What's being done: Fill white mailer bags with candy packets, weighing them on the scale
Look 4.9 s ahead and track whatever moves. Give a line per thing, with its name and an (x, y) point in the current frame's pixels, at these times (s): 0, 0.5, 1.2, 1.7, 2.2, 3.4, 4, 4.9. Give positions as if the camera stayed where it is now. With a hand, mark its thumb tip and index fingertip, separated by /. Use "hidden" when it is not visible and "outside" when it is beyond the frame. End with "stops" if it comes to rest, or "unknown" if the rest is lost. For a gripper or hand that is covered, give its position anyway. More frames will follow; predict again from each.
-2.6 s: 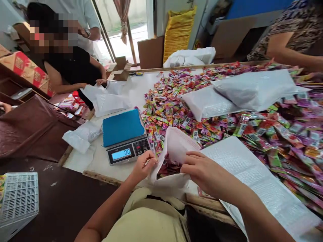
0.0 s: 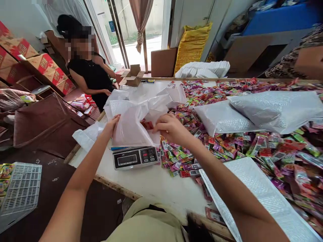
white bubble mailer bag: (139, 122) (137, 130) stops
red candy packet: hidden (155, 133) (155, 133) (155, 133) (155, 134) (186, 143) hidden hidden
candy packet with barcode: hidden hidden hidden hidden hidden hidden (155, 131) (190, 132)
left hand: (122, 117)/(123, 118) (119, 121)/(116, 120) (109, 120)/(105, 116) (119, 118)/(117, 112) (120, 118)/(118, 112) (110, 130)/(107, 126) (112, 135)/(110, 132) (113, 138)/(112, 136)
right hand: (160, 128)/(153, 134) (164, 136)/(158, 139) (174, 139)/(168, 138) (162, 135)/(158, 130) (160, 134)/(158, 131) (192, 143)/(194, 144) (156, 133)/(152, 130) (197, 131)/(199, 132)

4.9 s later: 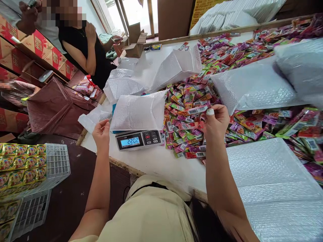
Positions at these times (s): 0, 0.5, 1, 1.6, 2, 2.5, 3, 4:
white bubble mailer bag: (138, 112) (138, 112) (132, 112) (203, 138) (195, 157) (211, 183) outside (161, 60)
left hand: (108, 123)/(108, 121) (110, 123)/(110, 122) (114, 126)/(114, 124) (132, 130)/(136, 98) (183, 162)/(184, 144) (194, 159)/(180, 147) unknown
right hand: (207, 108)/(211, 110) (159, 103)/(160, 107) (138, 103)/(139, 109) (177, 144)/(175, 165) (206, 182)/(188, 180) (267, 193)/(270, 200) outside outside

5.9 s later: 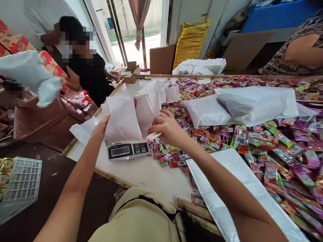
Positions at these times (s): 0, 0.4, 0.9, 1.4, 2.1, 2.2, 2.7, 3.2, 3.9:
white bubble mailer bag: (131, 118) (135, 126) (138, 126) (138, 125) (137, 123) (135, 123) (136, 126) stops
purple and orange candy packets: hidden hidden hidden hidden hidden (140, 125) (158, 124) (183, 130) hidden
left hand: (113, 114)/(115, 116) (113, 116)/(111, 115) (117, 138)/(113, 134) (161, 134)/(151, 120) (139, 129)/(137, 117) (136, 128)/(134, 117) (142, 130)/(131, 119) (120, 127)/(110, 119) (117, 127)/(108, 119)
right hand: (152, 130)/(147, 134) (155, 140)/(148, 141) (169, 147)/(166, 143) (164, 148)/(163, 144) unknown

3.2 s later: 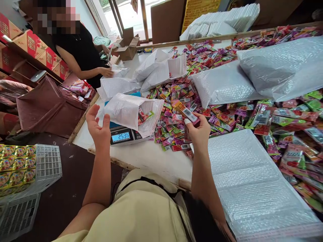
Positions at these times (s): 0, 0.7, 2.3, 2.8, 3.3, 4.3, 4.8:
red and white candy packet: hidden hidden hidden (165, 123) (185, 120) hidden hidden
green candy packet: hidden hidden hidden hidden hidden (155, 118) (178, 121)
left hand: (109, 115)/(97, 106) (106, 115)/(95, 107) (102, 118)/(94, 112) (101, 118)/(93, 112) (97, 120)/(91, 115) (100, 120)/(95, 116) (103, 118)/(99, 114)
right hand: (185, 120)/(188, 115) (157, 119)/(150, 112) unknown

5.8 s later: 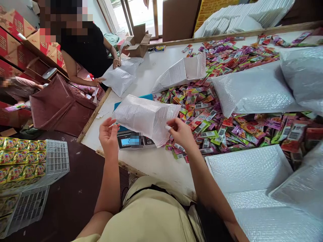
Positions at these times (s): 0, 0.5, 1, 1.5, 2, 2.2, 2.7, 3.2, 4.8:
long red candy packet: hidden hidden hidden (179, 132) (200, 138) (200, 137) hidden hidden hidden
left hand: (116, 124)/(111, 119) (115, 125)/(110, 120) (115, 124)/(110, 119) (112, 125)/(108, 120) (112, 126)/(107, 120) (112, 126)/(107, 121) (112, 125)/(110, 121) (110, 127)/(109, 123) unknown
right hand: (167, 127)/(167, 125) (148, 130)/(143, 125) (152, 132)/(149, 131) (189, 136)/(188, 135) (211, 143)/(210, 142) (211, 143)/(210, 143) (175, 125)/(174, 119) (145, 115)/(144, 112) unknown

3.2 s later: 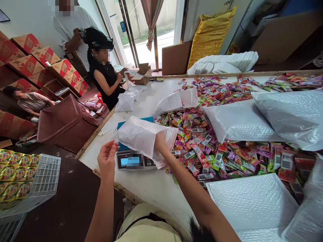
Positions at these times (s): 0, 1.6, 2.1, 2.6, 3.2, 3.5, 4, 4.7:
thin multicolored candy packet: hidden hidden hidden (168, 146) (217, 155) (181, 154) hidden hidden

